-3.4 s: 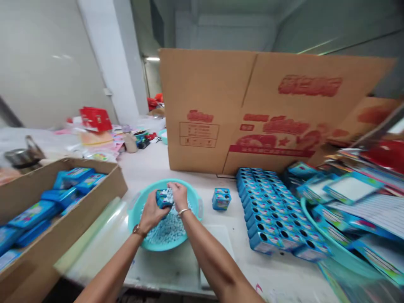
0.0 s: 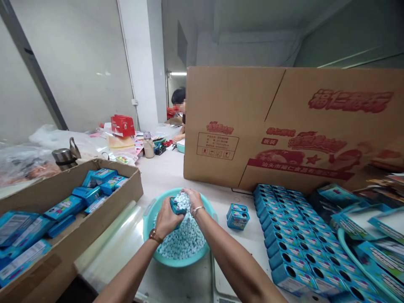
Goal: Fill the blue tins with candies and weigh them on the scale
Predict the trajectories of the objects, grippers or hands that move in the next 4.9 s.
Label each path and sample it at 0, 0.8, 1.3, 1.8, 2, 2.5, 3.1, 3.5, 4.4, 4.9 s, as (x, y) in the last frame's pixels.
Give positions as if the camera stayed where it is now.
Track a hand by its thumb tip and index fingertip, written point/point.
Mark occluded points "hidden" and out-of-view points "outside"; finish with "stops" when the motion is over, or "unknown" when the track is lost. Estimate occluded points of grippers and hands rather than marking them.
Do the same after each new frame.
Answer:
blue candy tin: (179, 202) (180, 201) (181, 201) (182, 203) (180, 206) (179, 202) (172, 206) (165, 217) (230, 247) (233, 254)
blue candy tin: (177, 210) (179, 209) (180, 209) (182, 211) (180, 214) (180, 212) (172, 217) (163, 230) (230, 263) (222, 271)
left hand: (181, 211)/(175, 197) (182, 214)/(176, 199) (183, 214)/(179, 200) (184, 215)/(180, 201) (184, 215)/(180, 201) (186, 217)/(178, 199) (178, 223)/(169, 201) (169, 238)/(163, 210) (240, 276)/(231, 240) (231, 279)/(222, 242)
right hand: (183, 188)/(182, 190) (185, 187)/(181, 191) (188, 186)/(183, 191) (191, 188)/(184, 192) (189, 187)/(182, 191) (193, 185)/(185, 190) (197, 188)/(189, 188) (182, 233)/(181, 222) (192, 199)/(192, 204) (192, 200)/(193, 204)

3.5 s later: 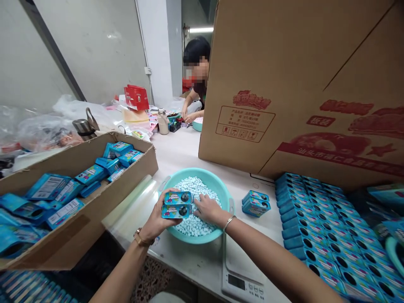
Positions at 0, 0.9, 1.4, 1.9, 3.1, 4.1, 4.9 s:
blue candy tin: (178, 198) (246, 236) (247, 242) (247, 243) (258, 242) stops
blue candy tin: (176, 211) (263, 256) (253, 257) (213, 256) (240, 249) stops
handful of pale blue candies: hidden (213, 191) (213, 192) (214, 189) (275, 238) (314, 249) (309, 247)
left hand: (182, 220)/(177, 192) (258, 270)/(249, 231) (245, 268)/(237, 230) (211, 265)/(208, 244) (258, 251)/(261, 236) (241, 239)/(238, 217) (246, 239)/(250, 233)
right hand: (194, 213)/(193, 202) (207, 182)/(206, 187) (206, 182)/(207, 187) (210, 178)/(211, 184) (286, 221)/(280, 226) (317, 232)/(316, 240) (311, 231)/(309, 240)

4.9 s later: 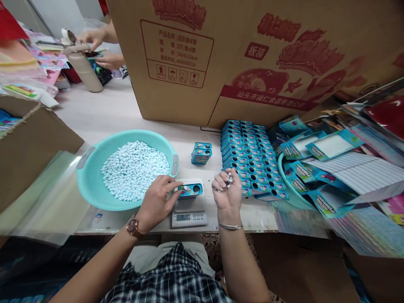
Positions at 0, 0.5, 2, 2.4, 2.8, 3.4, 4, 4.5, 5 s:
blue candy tin: (190, 190) (191, 191) (188, 191) (188, 191) (188, 191) (198, 179) (202, 162) stops
blue candy tin: (143, 213) (143, 213) (143, 213) (143, 213) (143, 213) hidden hidden (149, 213) (176, 204)
handful of pale blue candies: (229, 179) (211, 176) (214, 181) (229, 179) (244, 181) (240, 181) (246, 186) (224, 188) (230, 189)
left hand: (181, 190)/(185, 184) (186, 187)/(187, 187) (162, 195)/(165, 189) (159, 193)/(161, 188) (158, 192)/(161, 187) (195, 183)/(197, 177) (180, 189)/(178, 169) (148, 221)/(141, 208) (166, 213)/(169, 199)
right hand: (232, 166)/(230, 173) (215, 165)/(211, 171) (220, 167)/(217, 175) (233, 167)/(230, 173) (249, 167)/(246, 174) (243, 173)/(242, 176) (249, 176)/(247, 181) (226, 176)/(225, 181) (233, 177)/(233, 184)

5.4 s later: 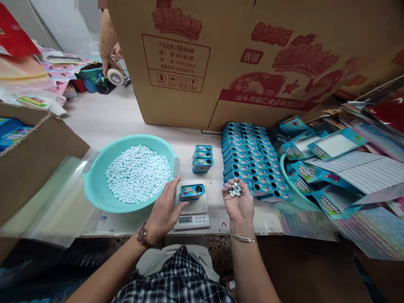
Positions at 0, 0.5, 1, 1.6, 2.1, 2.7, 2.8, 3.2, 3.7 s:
blue candy tin: (192, 192) (192, 191) (192, 192) (200, 183) (198, 187) (192, 191) (192, 191) (195, 192) (208, 170)
handful of pale blue candies: (235, 189) (228, 187) (217, 185) (212, 183) (215, 185) (237, 185) (237, 185) (234, 186) (243, 191)
left hand: (184, 200)/(182, 179) (141, 216)/(137, 203) (187, 204)/(186, 185) (207, 184)/(206, 184) (206, 182)/(206, 183) (169, 175)/(171, 171) (171, 178)/(172, 173) (191, 197)/(194, 184) (202, 172)/(208, 158)
right hand: (240, 179)/(237, 180) (231, 177)/(231, 178) (222, 172)/(220, 175) (214, 171)/(214, 175) (218, 174)/(220, 175) (243, 176)/(244, 177) (243, 176)/(244, 177) (240, 173)/(241, 177) (248, 178)/(248, 182)

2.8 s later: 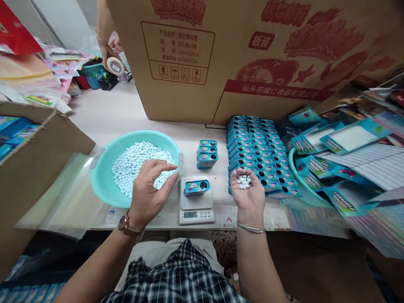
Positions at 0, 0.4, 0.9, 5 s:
blue candy tin: (197, 187) (201, 188) (213, 166) (203, 154)
handful of pale blue candies: (244, 181) (240, 182) (250, 187) hidden
left hand: (176, 174)/(177, 169) (196, 193)/(200, 180) (207, 168)/(213, 154) outside

